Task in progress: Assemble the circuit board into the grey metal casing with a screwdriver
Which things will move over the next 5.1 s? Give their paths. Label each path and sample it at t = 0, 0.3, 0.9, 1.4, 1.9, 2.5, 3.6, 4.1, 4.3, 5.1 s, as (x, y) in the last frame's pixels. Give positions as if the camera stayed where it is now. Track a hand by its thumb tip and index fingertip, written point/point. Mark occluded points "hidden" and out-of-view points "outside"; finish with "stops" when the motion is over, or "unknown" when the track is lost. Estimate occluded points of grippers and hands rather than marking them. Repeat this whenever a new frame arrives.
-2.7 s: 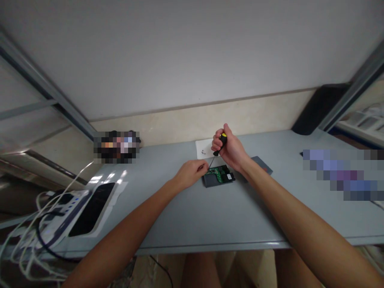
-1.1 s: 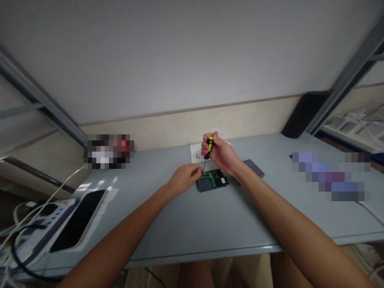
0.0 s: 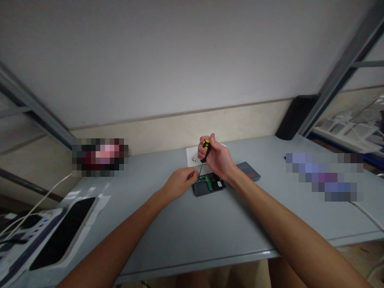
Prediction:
right hand: (208, 132)/(204, 143) (205, 135)/(204, 144) (209, 132)/(202, 143) (207, 133)/(202, 143) (208, 132)/(205, 142) (208, 129)/(204, 142) (206, 136)/(206, 143) (206, 131)/(201, 144) (202, 141)/(206, 144) (206, 135)/(199, 140)

